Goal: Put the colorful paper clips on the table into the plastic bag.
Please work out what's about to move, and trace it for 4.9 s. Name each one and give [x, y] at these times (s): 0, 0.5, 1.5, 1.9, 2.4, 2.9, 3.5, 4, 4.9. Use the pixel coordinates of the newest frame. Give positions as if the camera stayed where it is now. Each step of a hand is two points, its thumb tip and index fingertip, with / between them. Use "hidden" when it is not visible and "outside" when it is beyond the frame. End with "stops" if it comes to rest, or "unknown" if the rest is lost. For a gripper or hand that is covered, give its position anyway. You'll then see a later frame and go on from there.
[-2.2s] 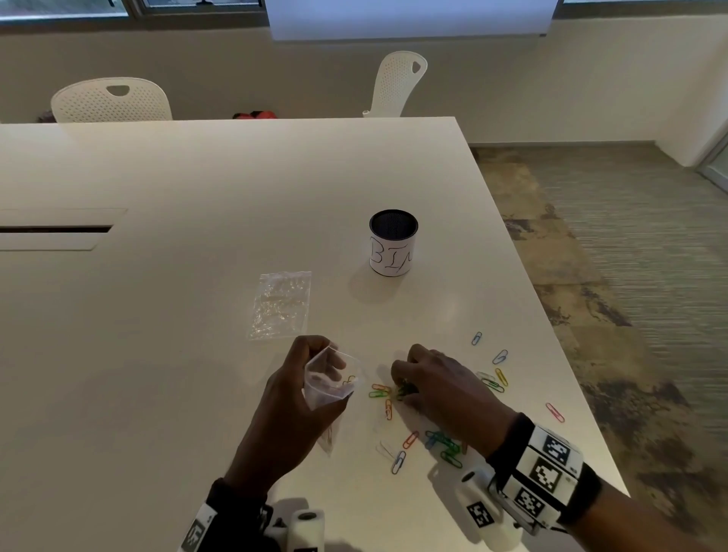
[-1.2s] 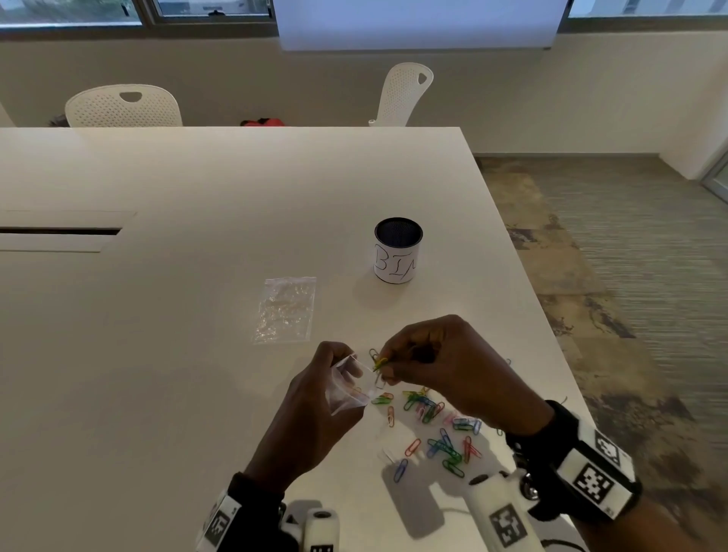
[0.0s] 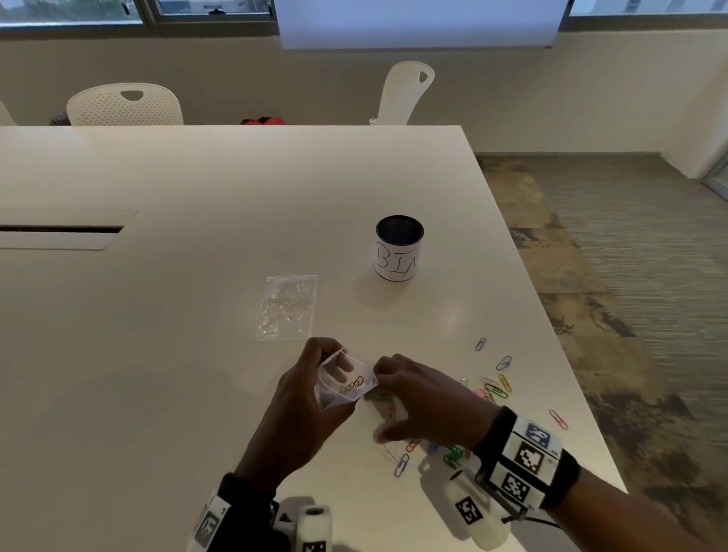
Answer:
colorful paper clips: [444, 444] [444, 444] [444, 444] [444, 444] [444, 444] [444, 444] [444, 444] [444, 444] [438, 421]
left hand: [360, 396]/[344, 360] [360, 394]/[346, 362] [365, 395]/[351, 363] stops
right hand: [376, 433]/[366, 394] [407, 408]/[397, 369] [419, 410]/[408, 396] [427, 396]/[424, 390] [369, 378]/[367, 368] [370, 372]/[359, 359] [494, 341]/[480, 330] [490, 377]/[475, 372] [430, 420]/[426, 394]

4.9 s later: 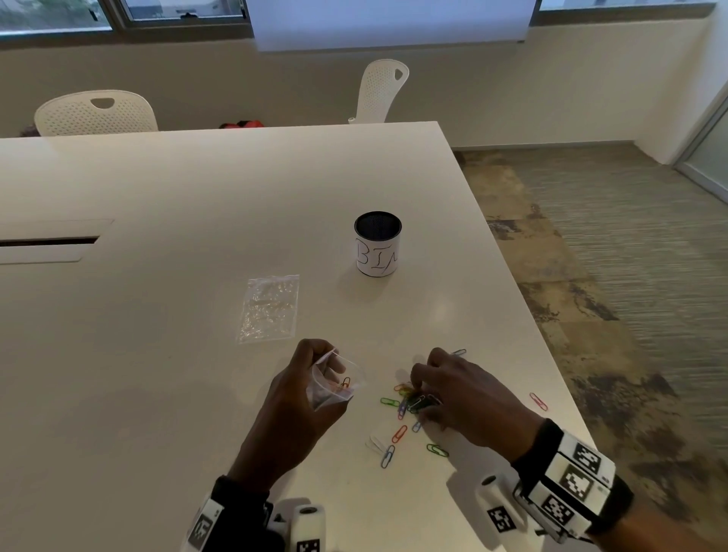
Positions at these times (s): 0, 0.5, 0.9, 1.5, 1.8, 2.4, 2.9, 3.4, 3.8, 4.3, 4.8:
colorful paper clips: [414, 407] [420, 400] [411, 409] [411, 409] [411, 409] [411, 409] [392, 394] [395, 400] [415, 413] stops
right hand: [414, 410]/[409, 385] [432, 384]/[425, 382] [390, 366]/[383, 358] [338, 368]/[329, 369] [335, 356]/[328, 355] [405, 419]/[389, 368] [393, 404]/[388, 386] [410, 387]/[400, 395] [396, 369]/[394, 365] [347, 367]/[334, 360] [379, 390]/[377, 366]

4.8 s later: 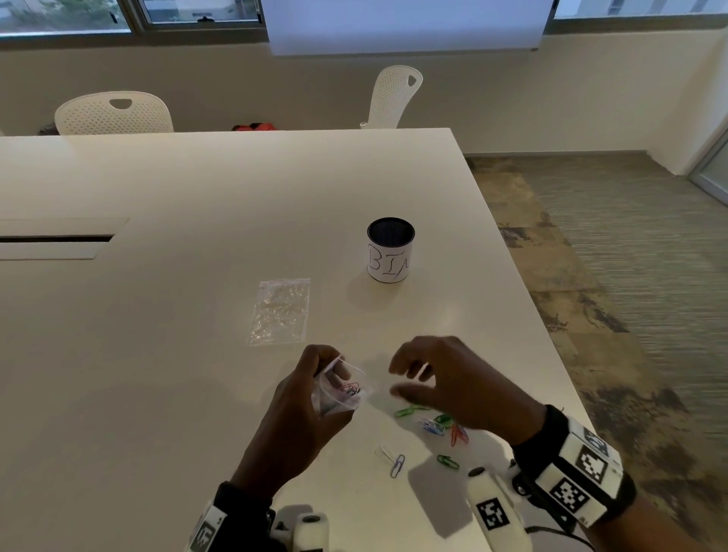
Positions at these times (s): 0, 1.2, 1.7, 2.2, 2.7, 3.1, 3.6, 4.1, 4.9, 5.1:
colorful paper clips: [435, 426] [405, 428] [408, 429] [417, 420] [436, 428] [436, 428] [436, 428] [436, 428] [426, 416] [420, 395]
left hand: [356, 404]/[343, 368] [358, 406]/[345, 371] [360, 407]/[346, 371] [360, 404]/[346, 372] [362, 407]/[347, 372] [365, 409]/[348, 371] [368, 411]/[355, 376] stops
right hand: [392, 399]/[389, 374] [395, 447]/[383, 421] [407, 424]/[399, 433] [411, 403]/[401, 401] [394, 370]/[390, 369] [356, 382]/[342, 372] [390, 364]/[390, 354] [454, 390]/[445, 368] [427, 410]/[429, 408] [417, 385]/[418, 376]

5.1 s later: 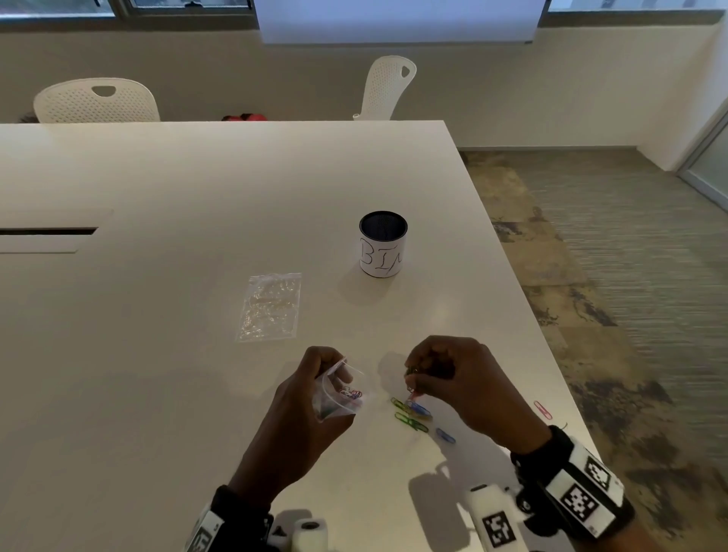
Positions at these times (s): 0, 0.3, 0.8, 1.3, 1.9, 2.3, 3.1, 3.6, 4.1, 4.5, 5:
clear zip plastic bag: [339, 392] [341, 393] [329, 396] [322, 393] [324, 383] [325, 385] [333, 385] [321, 388] [324, 384] stops
colorful paper clips: [412, 393] [361, 374] [341, 390] [379, 404] [410, 415] [405, 411] [383, 377] [392, 388] [400, 398] [399, 402] [387, 388]
left hand: [359, 407]/[345, 373] [362, 408]/[346, 373] [359, 406]/[338, 372] [357, 404]/[334, 352] [349, 399]/[330, 360] stops
right hand: [410, 382]/[410, 373] [364, 368]/[366, 358] [349, 381]/[333, 370] [327, 394]/[317, 383] [421, 452]/[409, 376] [402, 423]/[395, 406] [376, 362]/[373, 357] [326, 382]/[314, 381] [404, 379]/[399, 354] [397, 407]/[390, 404] [397, 390]/[391, 389]

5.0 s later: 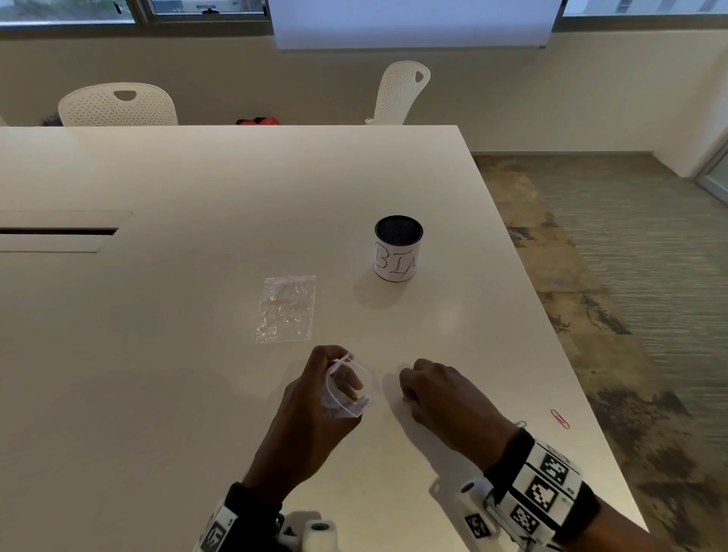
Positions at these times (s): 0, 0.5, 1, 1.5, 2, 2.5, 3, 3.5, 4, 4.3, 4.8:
colorful paper clips: [404, 393] [389, 373] [363, 366] [432, 416] [432, 416] [432, 416] [432, 416] [439, 420] [435, 419] [433, 417] [430, 411]
right hand: [413, 395]/[406, 393] [391, 368]/[387, 362] [370, 366]/[364, 364] [413, 387]/[409, 382] [409, 397]/[401, 389] [423, 404]/[418, 395] [559, 412]/[550, 406] [451, 423]/[449, 421] [453, 424]/[442, 421] [441, 429]/[439, 415] [433, 409]/[432, 409]

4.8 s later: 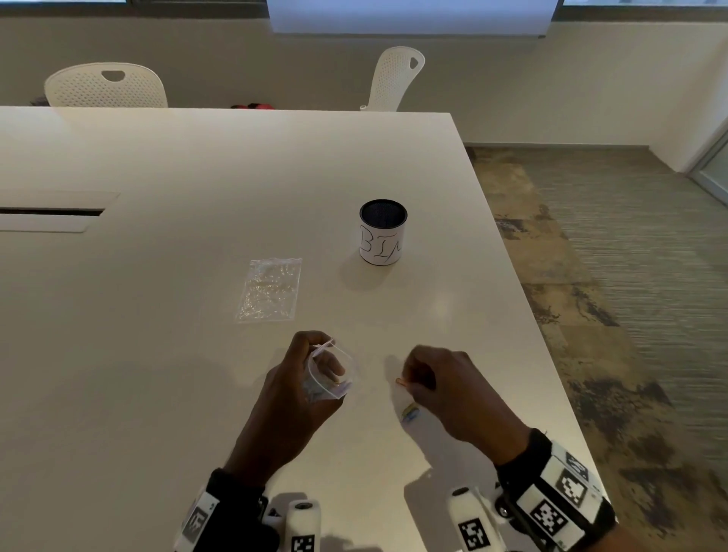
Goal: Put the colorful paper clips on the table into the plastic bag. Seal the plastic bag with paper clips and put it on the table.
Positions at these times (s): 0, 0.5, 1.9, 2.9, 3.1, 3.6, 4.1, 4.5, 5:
clear zip plastic bag: [328, 372] [327, 374] [327, 373] [321, 381] [325, 375] [356, 361] [369, 390] stops
colorful paper clips: [404, 387] [409, 405] [402, 363] [321, 396] [327, 389] [360, 370] [369, 410] stops
left hand: [348, 388]/[332, 350] [349, 390]/[332, 353] [349, 389]/[332, 351] [305, 358]/[300, 322] [300, 352]/[306, 336] [323, 349]/[328, 350] [362, 356]/[361, 346] stops
right hand: [408, 385]/[407, 385] [388, 358]/[385, 335] [403, 359]/[404, 360] [342, 359]/[339, 360] [348, 350]/[350, 348] [392, 341]/[392, 339] [389, 351]/[388, 342] [386, 351]/[386, 351] [380, 353]/[382, 354]

